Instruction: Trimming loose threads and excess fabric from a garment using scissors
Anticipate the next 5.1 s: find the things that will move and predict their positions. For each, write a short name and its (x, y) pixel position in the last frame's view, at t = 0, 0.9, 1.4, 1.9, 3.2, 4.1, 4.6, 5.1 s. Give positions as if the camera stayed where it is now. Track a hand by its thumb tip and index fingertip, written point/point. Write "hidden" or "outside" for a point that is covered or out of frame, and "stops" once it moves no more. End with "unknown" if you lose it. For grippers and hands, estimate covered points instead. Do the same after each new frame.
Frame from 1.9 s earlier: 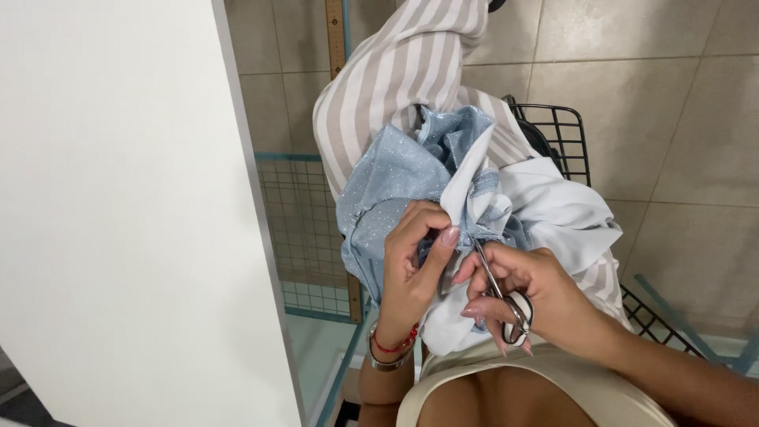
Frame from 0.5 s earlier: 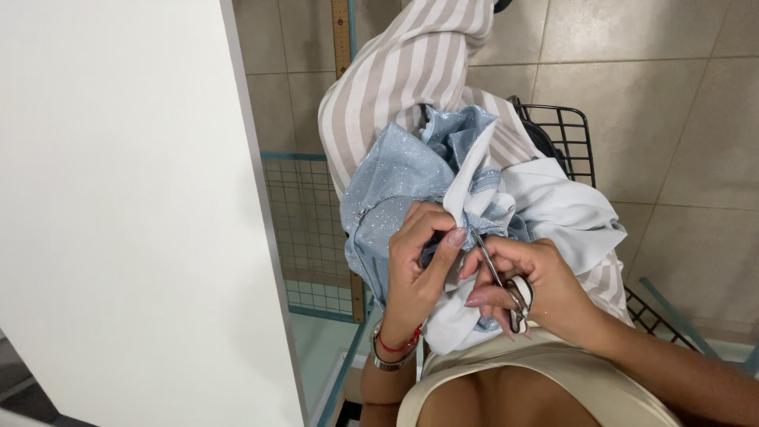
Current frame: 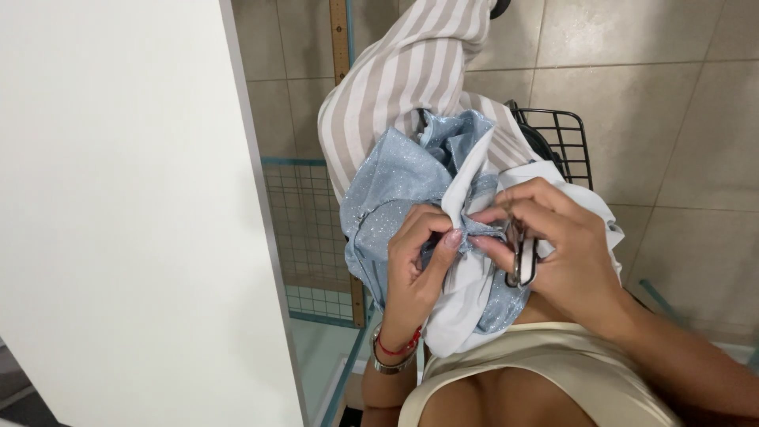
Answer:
small metal scissors: (522, 249) (533, 247) (502, 298) (502, 290) (499, 289) (500, 287) (501, 293) (497, 288)
right hand: (474, 243)/(475, 219) (492, 231)/(497, 229) (467, 316)/(465, 286) (463, 310)/(465, 282) (462, 308)/(473, 295) stops

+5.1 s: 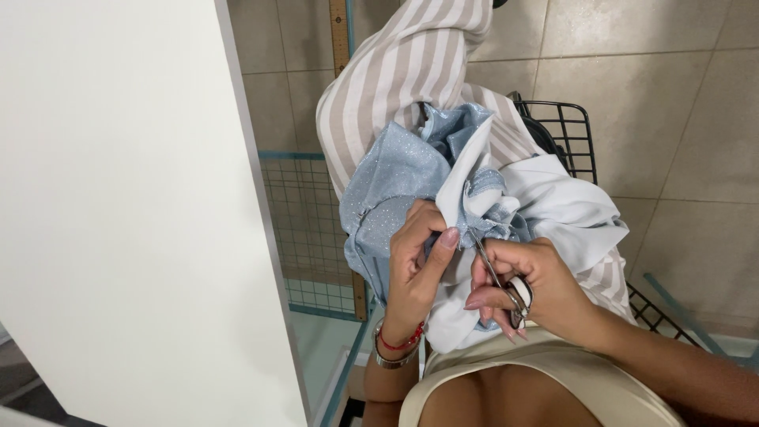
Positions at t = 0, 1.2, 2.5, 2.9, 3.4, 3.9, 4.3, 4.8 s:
small metal scissors: (500, 287) (522, 255) (504, 284) (504, 284) (504, 285) (515, 290) (527, 236) (545, 222)
left hand: (454, 229)/(455, 251) (464, 226)/(452, 235) (462, 220)/(460, 242) (463, 222)/(457, 246) (459, 221)/(457, 243) (460, 222)/(458, 244) (462, 223)/(454, 245) (472, 246)/(485, 241)
right hand: (464, 306)/(477, 295) (480, 237)/(488, 230) (469, 307)/(476, 284) (469, 304)/(477, 284) (469, 307)/(479, 289) (475, 300)/(485, 278) (480, 230)/(483, 216) (506, 208)/(509, 199)

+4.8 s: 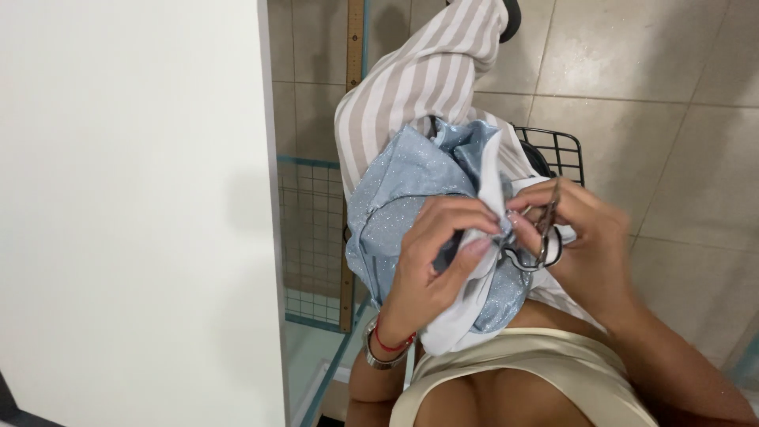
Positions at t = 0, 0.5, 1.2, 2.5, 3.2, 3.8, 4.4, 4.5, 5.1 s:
small metal scissors: (546, 228) (526, 219) (496, 206) hidden (525, 307) (530, 298) (528, 252) (535, 247) (541, 225)
sparkly light blue garment with white lining: (455, 219) (446, 223) (425, 250) (431, 239) (433, 241) (429, 240) (428, 236) (428, 235) (419, 234)
left hand: (482, 240)/(492, 238) (498, 262)/(463, 236) (381, 277)/(387, 243) (442, 322)/(431, 308) (430, 209)/(434, 204) (439, 218)/(443, 208) (386, 169)/(411, 152) (363, 166)/(389, 144) (336, 198)/(344, 168)
right hand: (511, 213)/(514, 204) (651, 308)/(665, 237) (452, 213)/(447, 194) (516, 265)/(515, 268) (509, 275)/(511, 279) (498, 288)/(497, 270) (487, 251)/(496, 236) (496, 241)/(505, 228) (505, 208)/(521, 199)

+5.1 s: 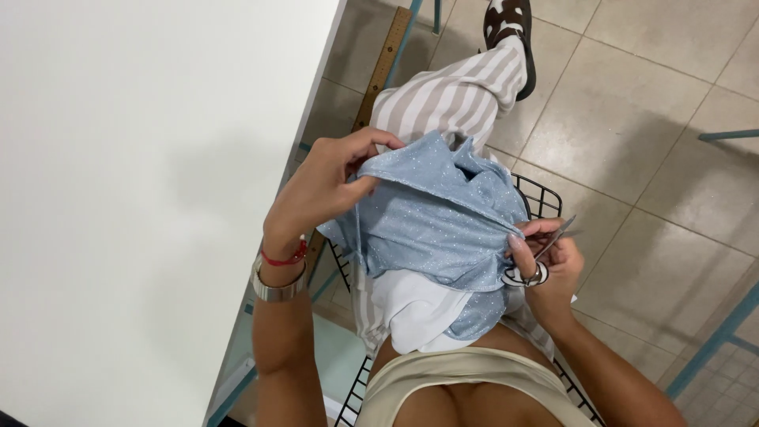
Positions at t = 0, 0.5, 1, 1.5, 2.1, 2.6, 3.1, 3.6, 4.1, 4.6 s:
small metal scissors: (538, 257) (539, 257) (538, 257) (429, 227) (428, 232) (438, 224) (432, 219) (437, 218) (445, 224) (458, 182)
sparkly light blue garment with white lining: (436, 235) (434, 232) (436, 231) (417, 245) (395, 240) (401, 238) (407, 235) (416, 236) (420, 236) (428, 236)
left hand: (379, 176)/(401, 150) (371, 216)/(394, 192) (370, 217)/(389, 179) (387, 233)/(378, 214) (387, 231)/(386, 228) (392, 234)/(392, 231) (404, 232)/(408, 230) (408, 238)/(411, 237) (414, 233)/(406, 234) (388, 233)/(393, 251)
right hand: (512, 235)/(526, 231) (515, 235)/(529, 232) (513, 234)/(526, 231) (397, 229)/(394, 213) (397, 232)/(404, 226) (405, 227)/(406, 217) (403, 225)/(406, 209) (411, 233)/(413, 216) (413, 230)/(414, 211) (419, 179)/(418, 160)

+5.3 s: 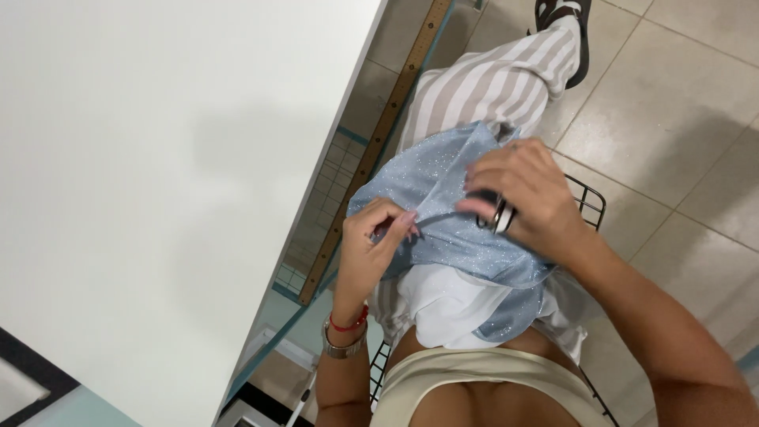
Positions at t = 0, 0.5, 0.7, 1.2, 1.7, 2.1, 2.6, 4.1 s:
small metal scissors: (497, 213) (482, 229) (483, 234) (491, 238) (496, 239) (474, 243) (467, 240) (467, 241)
sparkly light blue garment with white lining: (457, 227) (451, 230) (454, 231) (454, 230) (444, 232) (427, 242) (424, 245) (420, 248)
left hand: (415, 213)/(417, 234) (426, 241)/(421, 240) (431, 244)/(427, 242) (434, 244)/(435, 245) (411, 243)/(411, 248) (396, 259)/(398, 264) (393, 269)/(396, 270) (391, 267)/(396, 267)
right hand: (456, 204)/(465, 184) (459, 197)/(464, 206) (464, 200)/(469, 212) (467, 204)/(475, 210) (459, 217)/(451, 213) (446, 224)/(438, 215) (440, 226)/(432, 216) (437, 227)/(432, 216)

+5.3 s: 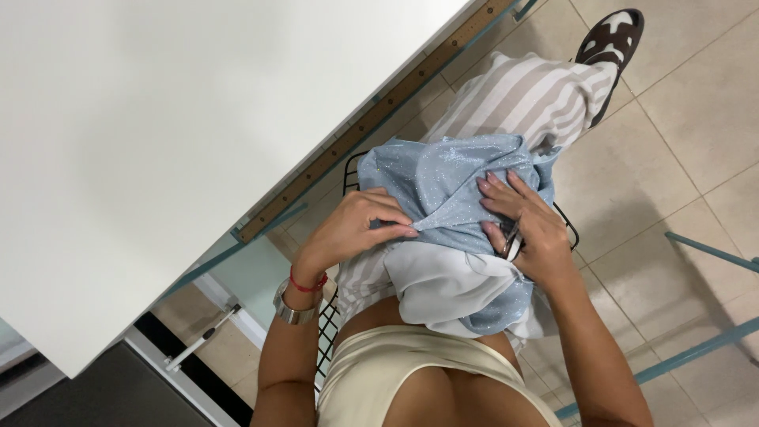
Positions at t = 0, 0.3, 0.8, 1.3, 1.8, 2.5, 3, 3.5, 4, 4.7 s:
small metal scissors: (511, 241) (590, 254) (601, 280) (594, 275) (583, 280) (580, 302) (576, 331) (512, 345) (594, 351) (531, 331)
sparkly light blue garment with white lining: (455, 227) (473, 229) (527, 242) (521, 228) (546, 224) (540, 222) (546, 211) (508, 210) (509, 207) (511, 202)
left hand: (416, 233)/(418, 236) (440, 218)/(434, 221) (449, 200)/(442, 216) (613, 212)/(624, 199) (576, 276)/(575, 252) (532, 254)/(532, 263) (561, 319)/(544, 292) (533, 298)/(511, 280) (509, 283)/(508, 277) (521, 288)/(517, 281)
right hand: (483, 219)/(484, 204) (567, 218)/(570, 216) (570, 259)/(583, 246) (557, 261)/(571, 239) (552, 267)/(565, 235) (545, 295)/(561, 257) (549, 301)/(563, 291) (504, 323)/(500, 308) (568, 370)/(529, 336) (512, 355)/(499, 325)

